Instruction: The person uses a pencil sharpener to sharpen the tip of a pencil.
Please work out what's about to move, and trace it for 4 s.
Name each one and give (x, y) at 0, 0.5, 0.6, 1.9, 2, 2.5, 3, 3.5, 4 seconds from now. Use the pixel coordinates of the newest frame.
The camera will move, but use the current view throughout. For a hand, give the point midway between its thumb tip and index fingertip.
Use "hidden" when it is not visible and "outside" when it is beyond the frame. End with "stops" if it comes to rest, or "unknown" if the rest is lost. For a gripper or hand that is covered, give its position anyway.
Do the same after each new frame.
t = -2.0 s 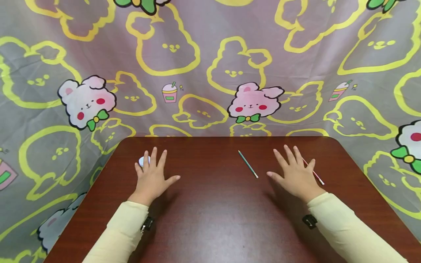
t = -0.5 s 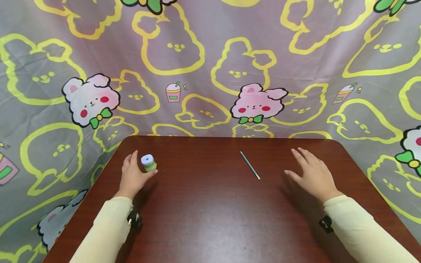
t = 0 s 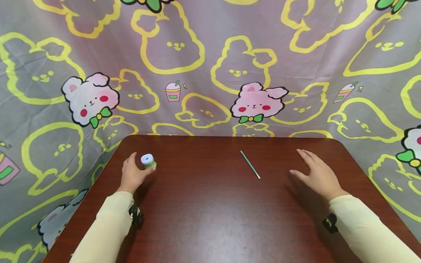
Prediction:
right hand: (295, 162) (302, 162) (305, 163) (323, 175) (323, 175) (323, 178) stops

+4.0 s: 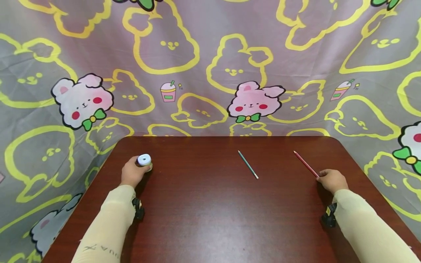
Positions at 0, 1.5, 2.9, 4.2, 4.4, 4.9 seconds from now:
green and pale blue pencil sharpener: (145, 162) (153, 158) (170, 164) (185, 167) (187, 168) (189, 169)
red and white striped pencil: (309, 167) (309, 165) (287, 166) (265, 163) (262, 164) (254, 164)
left hand: (144, 163) (153, 159) (170, 165) (186, 168) (187, 168) (190, 168)
right hand: (320, 178) (321, 176) (301, 174) (280, 169) (276, 168) (268, 168)

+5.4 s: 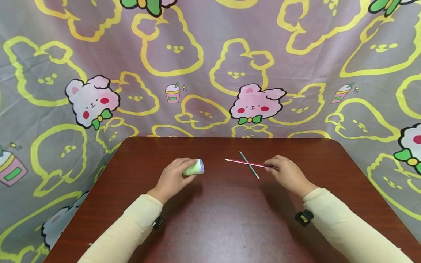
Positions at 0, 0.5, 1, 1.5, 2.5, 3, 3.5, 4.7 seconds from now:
green and pale blue pencil sharpener: (194, 168) (196, 169) (199, 170) (201, 171) (203, 175) (205, 175) (205, 174) (202, 177)
red and white striped pencil: (251, 164) (246, 166) (240, 169) (236, 171) (233, 174) stops
left hand: (195, 169) (197, 171) (201, 173) (202, 174) (206, 178) (208, 178) (207, 177) (204, 179)
right hand: (265, 168) (262, 169) (257, 171) (252, 173) (246, 175) (245, 175) (245, 173) (248, 171)

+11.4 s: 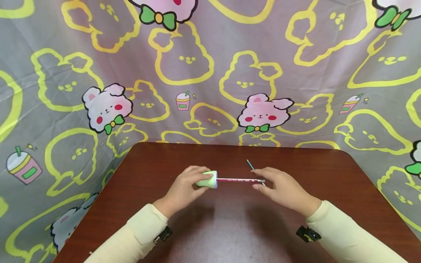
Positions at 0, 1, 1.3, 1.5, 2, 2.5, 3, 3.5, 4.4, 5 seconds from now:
right hand: (252, 182) (252, 189) (252, 187) (252, 180) (256, 177) (255, 185) (254, 180) (259, 174) (255, 174) (254, 180)

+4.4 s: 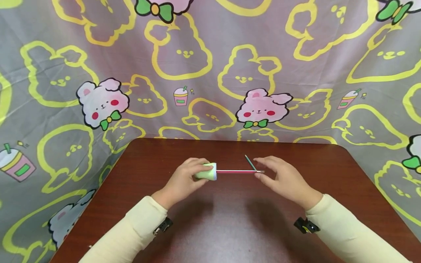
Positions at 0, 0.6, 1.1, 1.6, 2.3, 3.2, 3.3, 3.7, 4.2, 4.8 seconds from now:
red and white striped pencil: (237, 172) (237, 175) (235, 175) (237, 176) (237, 177) (237, 178) (237, 179) (237, 176) (237, 177) (238, 181)
right hand: (254, 169) (253, 176) (251, 177) (255, 175) (252, 179) (253, 181) (254, 186) (252, 176) (256, 175) (256, 189)

